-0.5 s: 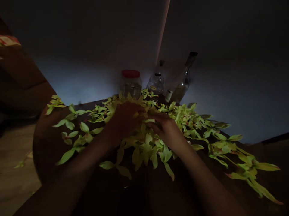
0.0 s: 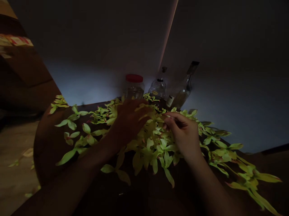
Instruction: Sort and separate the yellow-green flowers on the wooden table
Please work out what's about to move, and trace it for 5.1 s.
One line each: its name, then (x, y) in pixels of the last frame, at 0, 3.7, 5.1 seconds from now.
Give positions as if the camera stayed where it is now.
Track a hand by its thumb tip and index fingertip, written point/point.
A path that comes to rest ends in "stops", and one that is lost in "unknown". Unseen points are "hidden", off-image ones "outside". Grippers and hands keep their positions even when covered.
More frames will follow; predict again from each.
yellow-green flower: (158, 119) (152, 120) hidden
left hand: (150, 116)/(152, 111) (146, 109)/(145, 113) unknown
right hand: (164, 117)/(162, 116) (156, 123)/(155, 125) (155, 121)/(152, 131)

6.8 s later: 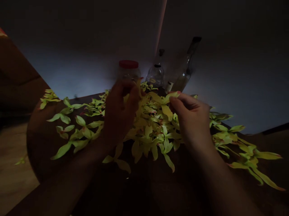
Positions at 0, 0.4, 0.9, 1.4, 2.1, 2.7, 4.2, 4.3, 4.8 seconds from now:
yellow-green flower: (168, 102) (161, 105) (160, 109) (158, 107) (153, 112) (153, 113) (171, 102) (173, 96) hidden
left hand: (137, 88)/(137, 92) (147, 98)/(145, 98) (148, 101)/(144, 100) (147, 100)/(150, 100) (153, 103)/(155, 101) (154, 108)/(159, 99) (117, 82)/(119, 84) (121, 84)/(122, 85) (144, 100)/(142, 98)
right hand: (171, 97)/(170, 106) (162, 100)/(171, 116) (160, 102)/(163, 110) (159, 105)/(157, 103) (156, 110)/(150, 106) (155, 109)/(159, 103) (175, 99)/(174, 98) (178, 98)/(179, 91) (148, 110)/(148, 102)

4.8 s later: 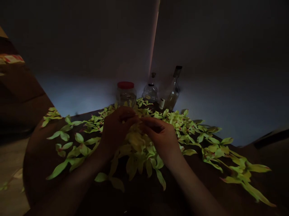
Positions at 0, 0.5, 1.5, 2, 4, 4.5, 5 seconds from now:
yellow-green flower with drooping petals: (135, 138) (119, 190) stops
yellow-green flower: hidden (141, 124) (143, 125) (155, 117) hidden hidden hidden
left hand: (136, 118)/(135, 116) (140, 119)/(143, 118) (141, 120)/(142, 119) (121, 107)/(123, 109) (135, 119)/(134, 122) (133, 117)/(132, 120) (131, 116)/(131, 120)
right hand: (140, 126)/(140, 120) (140, 124)/(141, 121) (144, 122)/(146, 117) (160, 115)/(161, 112) (161, 111)/(157, 109) (154, 103)/(152, 103) (153, 106)/(156, 108)

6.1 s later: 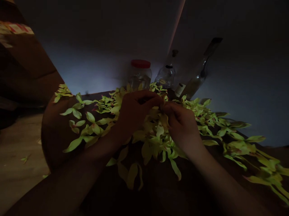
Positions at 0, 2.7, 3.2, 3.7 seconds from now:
left hand: (161, 99)/(161, 100) (155, 99)/(157, 101) stops

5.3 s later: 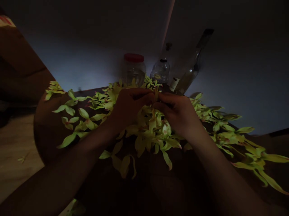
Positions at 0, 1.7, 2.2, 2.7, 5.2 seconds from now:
bunch of yellow-green flowers: (112, 96) (129, 102) (130, 106) (134, 108) (134, 108)
left hand: (154, 96)/(155, 95) (122, 99)/(122, 95) (111, 91)/(112, 91) (100, 73)/(100, 72) (137, 79)/(135, 78)
right hand: (154, 104)/(150, 106) (139, 98)/(134, 98) (129, 87)/(128, 87) (131, 83)/(128, 83) unknown

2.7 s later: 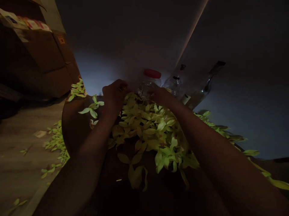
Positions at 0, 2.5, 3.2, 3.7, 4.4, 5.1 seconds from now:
yellow-green flower: hidden hidden hidden hidden (177, 130) (185, 116)
left hand: (129, 87)/(129, 86) (163, 97)/(160, 96) (161, 99)/(161, 96) (167, 111)/(166, 110) (178, 138)/(179, 131) (185, 118)/(185, 115)

